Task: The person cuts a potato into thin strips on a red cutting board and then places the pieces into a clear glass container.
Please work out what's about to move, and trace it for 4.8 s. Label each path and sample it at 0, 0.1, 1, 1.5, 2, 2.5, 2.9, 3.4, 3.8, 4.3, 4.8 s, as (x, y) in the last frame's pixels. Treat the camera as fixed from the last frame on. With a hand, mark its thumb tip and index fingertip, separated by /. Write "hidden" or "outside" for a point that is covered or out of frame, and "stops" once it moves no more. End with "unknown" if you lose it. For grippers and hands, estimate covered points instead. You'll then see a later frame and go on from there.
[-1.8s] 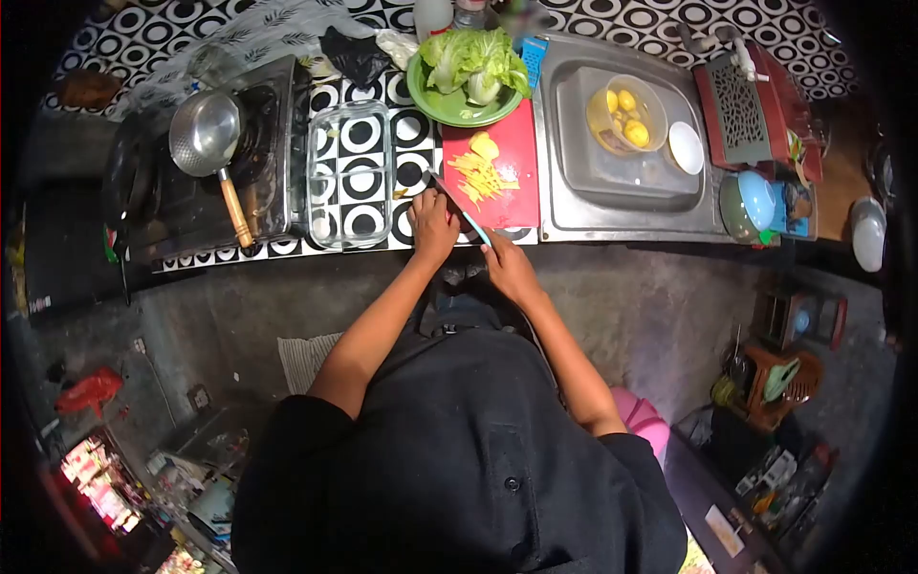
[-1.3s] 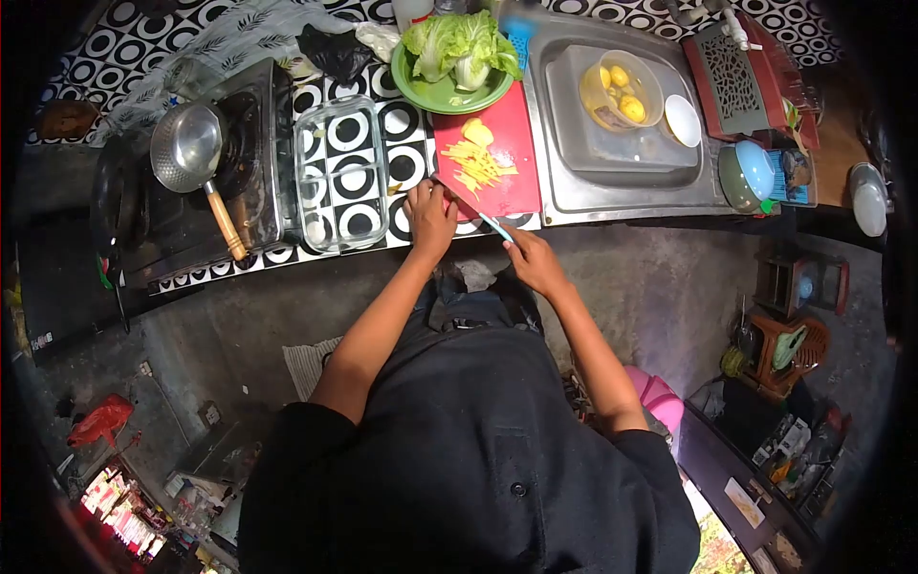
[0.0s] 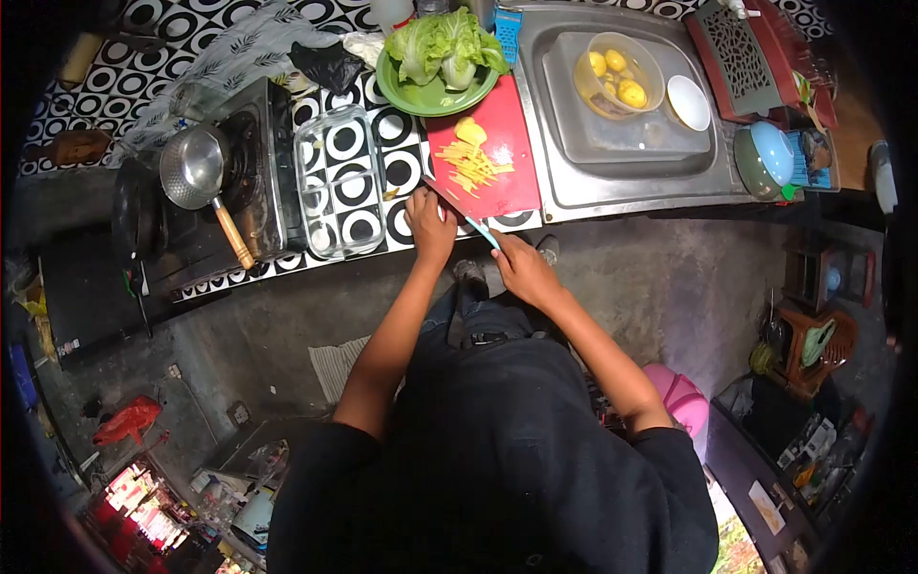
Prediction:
knife with light blue handle: (465, 215) (463, 215) (464, 215) (464, 214) (466, 211) (465, 208) (457, 198) (439, 184) (432, 172) (464, 192) (471, 209)
right hand: (495, 253)/(494, 230) (494, 253)/(492, 230) (496, 258)/(486, 222) (499, 258)/(487, 220) (505, 258)/(490, 218) (502, 251)/(490, 216) (490, 235)/(482, 206) (473, 221)/(464, 189) (462, 205)/(453, 177) (494, 229)/(486, 200) (501, 248)/(494, 221)

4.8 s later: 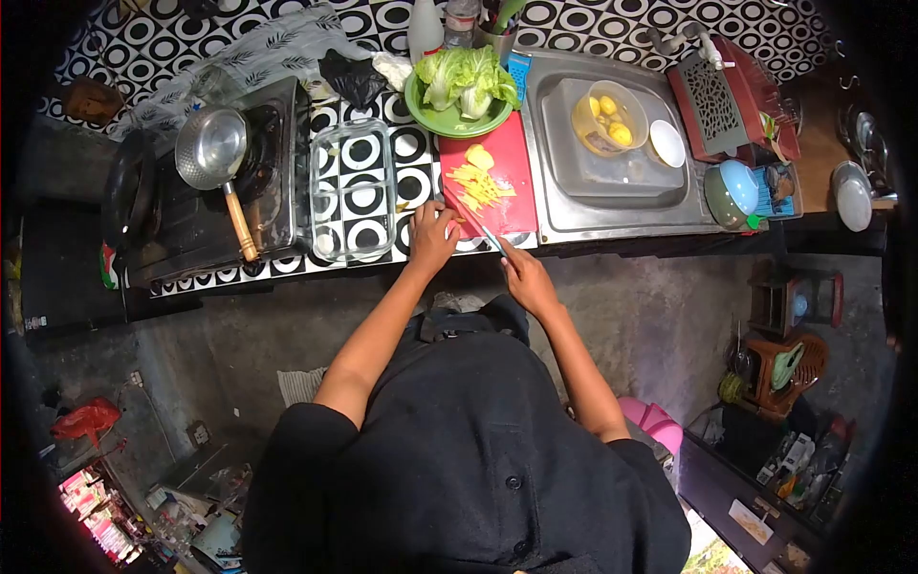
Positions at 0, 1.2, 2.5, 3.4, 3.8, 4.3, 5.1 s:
left hand: (457, 227)/(454, 218) (459, 229)/(453, 230) (453, 226)/(447, 221) (463, 246)/(455, 229) stops

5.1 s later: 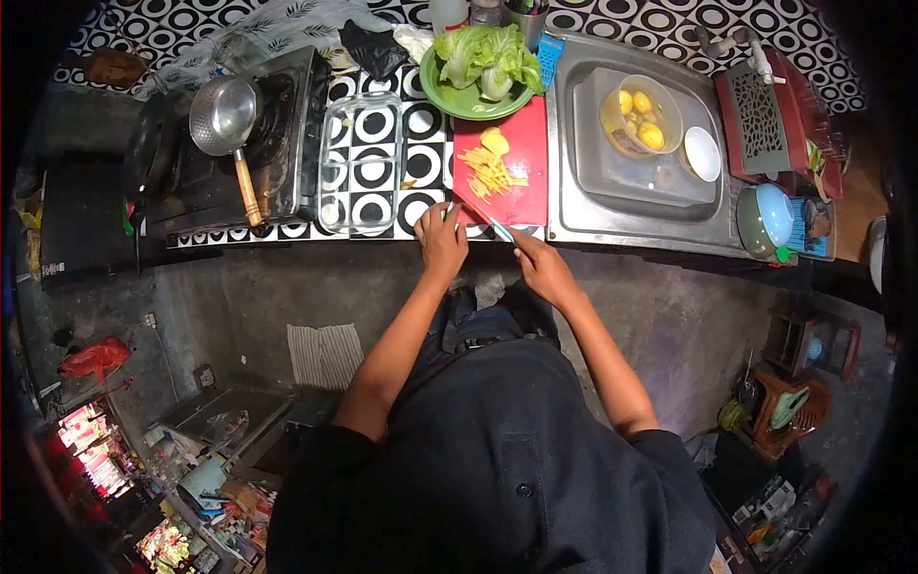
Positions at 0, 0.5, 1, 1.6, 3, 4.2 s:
left hand: (463, 225)/(459, 207) (464, 205)/(454, 203) (461, 213)/(458, 204) stops
right hand: (519, 252)/(510, 226) (527, 251)/(522, 226) (512, 262)/(510, 237) (503, 262)/(502, 236) (511, 262)/(509, 238) (548, 246)/(534, 226)

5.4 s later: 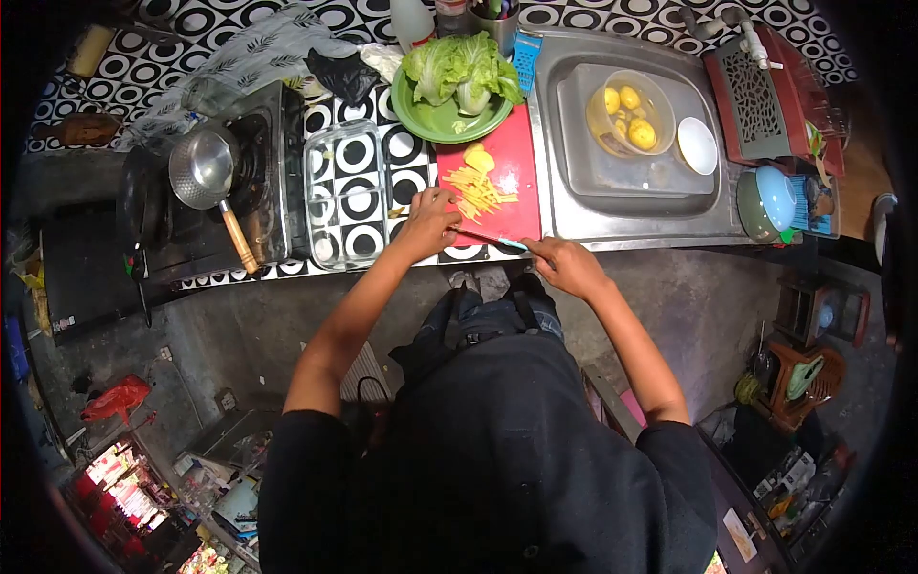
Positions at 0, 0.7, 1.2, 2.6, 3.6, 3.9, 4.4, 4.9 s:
knife with light blue handle: (495, 240) (492, 241) (491, 241) (483, 239) (482, 239) (477, 234) (475, 249) (482, 240)
left hand: (450, 233)/(455, 225) (450, 235)/(457, 223) (439, 230)/(445, 225) (432, 232)/(432, 220) (451, 243)/(453, 220) (447, 243)/(449, 222) (430, 247)/(435, 231) (431, 237)/(435, 222)
right hand: (538, 264)/(525, 241) (543, 265)/(521, 240) (542, 267)/(520, 239) (527, 267)/(512, 241) (511, 273)/(505, 246) (506, 267)/(499, 241) (505, 285)/(498, 259) (517, 272)/(510, 247)

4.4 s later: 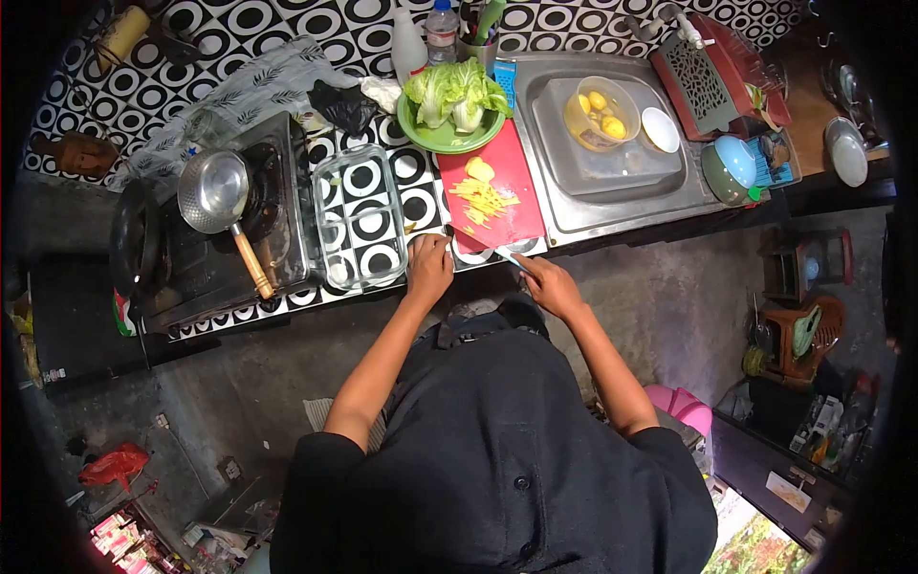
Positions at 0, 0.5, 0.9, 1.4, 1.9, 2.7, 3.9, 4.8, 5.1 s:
knife with light blue handle: (491, 247) (497, 237) (495, 237) (499, 247) (501, 235) (507, 214) (540, 183) stops
pile of thin potato strips: (482, 199) (482, 199) (482, 199) (482, 199) (482, 199) (483, 193) (484, 178) stops
left hand: (446, 256)/(449, 240) (447, 243)/(449, 229) (444, 240)/(441, 230) (445, 256)/(444, 243) (445, 251)/(444, 238) (452, 244)/(449, 231) (513, 199)/(510, 183) (519, 200)/(506, 186) (508, 192)/(494, 186)
right hand: (524, 276)/(514, 252) (533, 261)/(523, 240) (538, 263)/(520, 242) (540, 278)/(522, 255) (547, 267)/(527, 245) (552, 238)/(533, 219) (580, 193)/(562, 181) (577, 190)/(556, 179) (580, 197)/(558, 185)

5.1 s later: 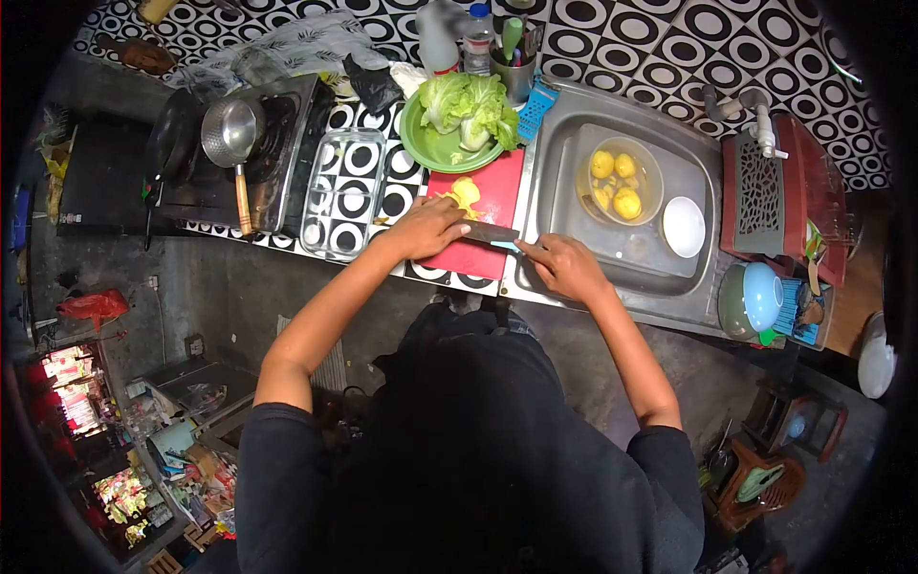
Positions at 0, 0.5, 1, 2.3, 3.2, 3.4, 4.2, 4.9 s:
knife with light blue handle: (496, 235) (495, 239) (549, 243) (501, 236) (495, 245) (485, 257) (445, 275) (448, 268)
pile of thin potato strips: (456, 205) (455, 206) (476, 222) (465, 213) stops
flat potato slice: (469, 192) (469, 192) (469, 192) (449, 210) (438, 240) stops
left hand: (466, 229)/(463, 215) (462, 234)/(461, 221) (469, 199)/(462, 178) (451, 205)/(446, 202) (440, 259)/(433, 256) (434, 256)/(425, 233) (440, 256)/(434, 231) (437, 255)/(433, 233)
right hand: (538, 265)/(519, 242) (538, 270)/(517, 247) (586, 283)/(578, 258) (535, 268)/(529, 251) (529, 277)/(521, 258) (512, 292)/(506, 270) (465, 322)/(471, 289) (474, 324)/(467, 280)

